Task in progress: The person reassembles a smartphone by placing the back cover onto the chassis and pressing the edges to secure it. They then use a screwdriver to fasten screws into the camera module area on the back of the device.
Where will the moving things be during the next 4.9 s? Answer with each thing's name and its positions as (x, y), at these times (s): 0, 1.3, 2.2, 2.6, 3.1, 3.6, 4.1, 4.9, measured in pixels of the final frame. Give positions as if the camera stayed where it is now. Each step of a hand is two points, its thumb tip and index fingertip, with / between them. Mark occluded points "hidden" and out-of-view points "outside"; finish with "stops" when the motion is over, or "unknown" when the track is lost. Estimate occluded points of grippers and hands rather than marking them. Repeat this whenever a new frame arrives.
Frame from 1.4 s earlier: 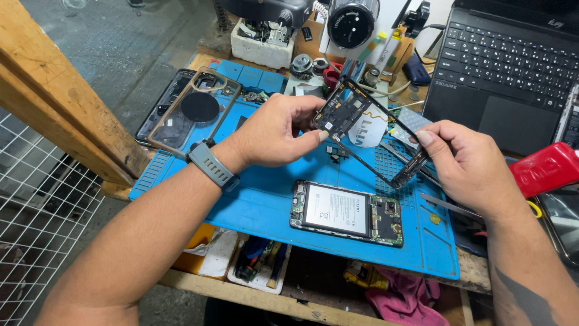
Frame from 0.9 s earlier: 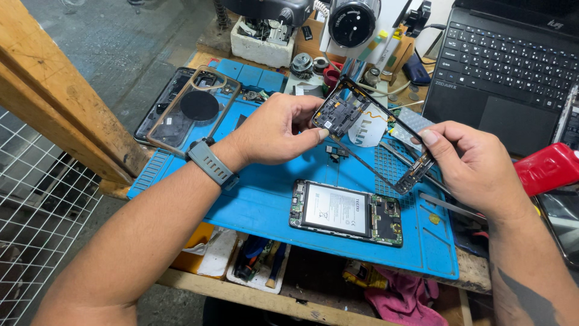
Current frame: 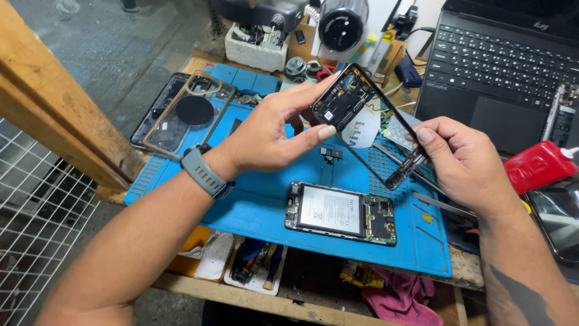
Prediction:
black plastic phone back frame: (369, 127) (517, 83) (508, 84) (504, 84) (500, 84) (501, 86) (500, 87) (366, 148)
open smartphone chassis with white battery: (341, 214) (344, 212) (322, 203) (336, 207) (333, 217) (333, 217) (345, 225) (331, 221)
left hand: (327, 134)/(342, 77) (344, 234)/(347, 194) (314, 204)/(325, 201) (336, 220)/(342, 209) (304, 258)/(314, 233) (299, 274)/(318, 233) (348, 254)/(365, 212) (318, 209)/(309, 103)
right hand: (422, 132)/(409, 136) (540, 96)/(510, 110) (545, 93)/(512, 106) (543, 94)/(509, 103) (540, 97)/(508, 111) (539, 98)/(507, 113) (538, 101)/(506, 115) (412, 179)/(428, 174)

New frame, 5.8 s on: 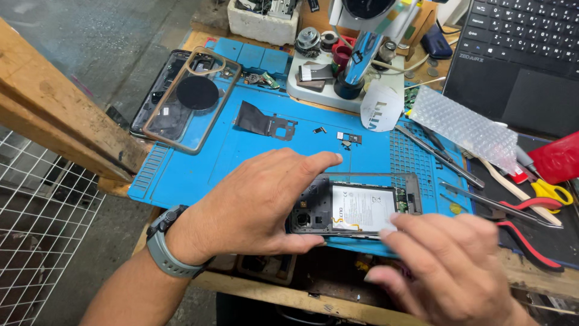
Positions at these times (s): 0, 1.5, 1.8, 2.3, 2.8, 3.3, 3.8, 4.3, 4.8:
black plastic phone back frame: (355, 204) (336, 214) stops
left hand: (319, 241)/(336, 157) (298, 256)/(310, 185) (300, 256)/(308, 188) (305, 273)/(315, 222) (307, 274)/(322, 224) (312, 271)/(327, 224) (306, 273)/(305, 221) (312, 275)/(316, 226) (313, 276)/(307, 232)
right hand: (371, 268)/(391, 230) (338, 324)/(344, 247) (337, 324)/(341, 245) outside/(341, 245) outside/(340, 243) outside/(339, 241) outside/(339, 241) (334, 324)/(341, 239) (328, 310)/(338, 221)

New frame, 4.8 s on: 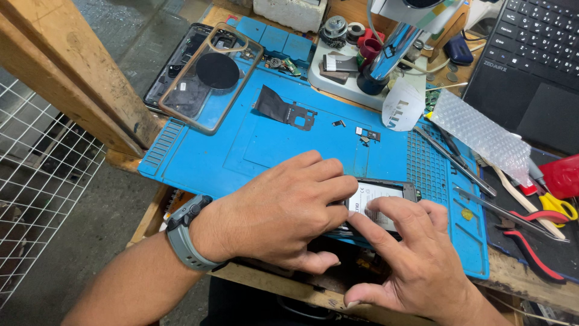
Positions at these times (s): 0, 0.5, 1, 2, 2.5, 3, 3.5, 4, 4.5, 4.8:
black plastic phone back frame: (356, 206) (353, 207) (355, 207) (354, 205) (351, 206) (351, 205) (350, 204) (353, 206) (355, 205) (384, 225)
left hand: (329, 266)/(328, 223) (326, 258)/(319, 210) (327, 264)/(329, 220) (328, 259)/(326, 216) (323, 244)/(315, 186) (320, 245)/(314, 183) (320, 248)/(317, 183) (316, 252)/(330, 171) (327, 251)/(338, 166) (390, 172)/(364, 154)
right hand: (341, 302)/(357, 215) (339, 293)/(354, 216) (338, 296)/(355, 214) (337, 292)/(351, 210) (332, 284)/(343, 213) (340, 279)/(341, 212) (345, 285)/(344, 211) (372, 278)/(378, 205) (345, 291)/(347, 214) (468, 277)/(513, 151)

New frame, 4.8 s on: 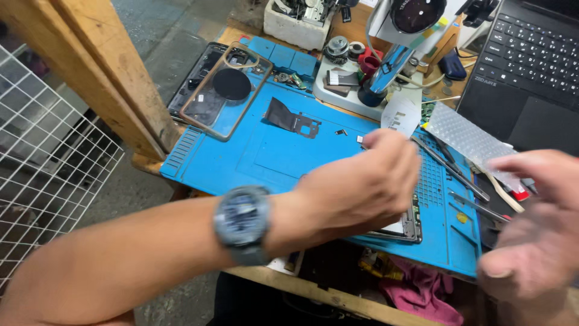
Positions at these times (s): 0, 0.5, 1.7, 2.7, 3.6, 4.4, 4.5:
black plastic phone back frame: (385, 226) hidden (387, 211) (383, 210) (375, 211) (378, 227) (384, 237)
open smartphone chassis with white battery: (389, 228) (389, 228) (389, 228) (389, 228) (381, 213) (385, 230) (391, 241)
left hand: (390, 177)/(366, 160) (422, 172)/(410, 147) (356, 247)/(391, 160) (354, 242)/(380, 162) (333, 247)/(346, 177) (334, 251)/(366, 177) (343, 262)/(387, 164)
right hand: (461, 269)/(499, 157) (353, 233)/(348, 171) (402, 252)/(411, 179) (413, 257)/(419, 184) (396, 253)/(394, 184) (400, 221)/(385, 222) (410, 232)/(387, 232)

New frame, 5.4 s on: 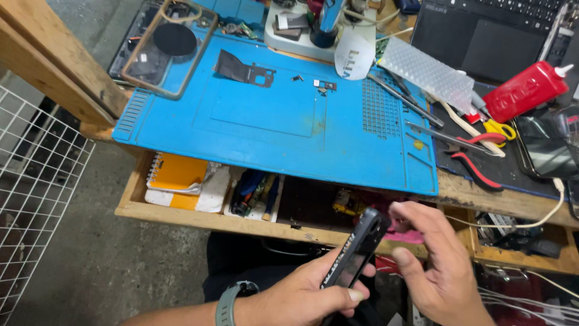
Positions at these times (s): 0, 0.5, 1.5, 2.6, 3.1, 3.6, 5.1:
black plastic phone back frame: (357, 258) (355, 273) (366, 280) (365, 279) (363, 282) (367, 274) (352, 285)
open smartphone chassis with white battery: (349, 256) (349, 270) (354, 272) (354, 271) (352, 276) (355, 269) (345, 290)
left hand: (354, 298)/(373, 255) (350, 312)/(369, 266) (356, 317)/(360, 252) (356, 317)/(361, 254) (356, 313)/(361, 255) (355, 288)/(357, 257) (327, 250)/(370, 259)
right hand: (395, 251)/(400, 215) (386, 250)/(379, 229) (399, 245)/(389, 241) (396, 244)/(387, 241) (396, 248)/(385, 240) (392, 247)/(385, 242) (394, 250)/(387, 238)

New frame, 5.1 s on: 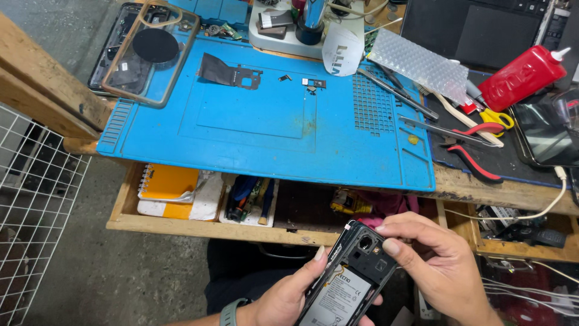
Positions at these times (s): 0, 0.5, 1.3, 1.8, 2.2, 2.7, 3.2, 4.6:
open smartphone chassis with white battery: (341, 289) (341, 280) (341, 271) (340, 269) (340, 269) (339, 284) (339, 285) (344, 291)
left hand: (322, 249)/(366, 256) (342, 309)/(344, 249) (343, 315)/(345, 252) (342, 311)/(346, 253) (343, 307)/(345, 251) (320, 253)/(346, 236) (324, 256)/(345, 234) (332, 261)/(353, 249)
right hand: (390, 246)/(382, 234) (386, 249)/(369, 236) (378, 237)/(369, 234) (374, 232)/(367, 232) (375, 231)/(369, 232) (383, 245)/(378, 232) (384, 242)/(377, 237) (380, 241)/(373, 238)

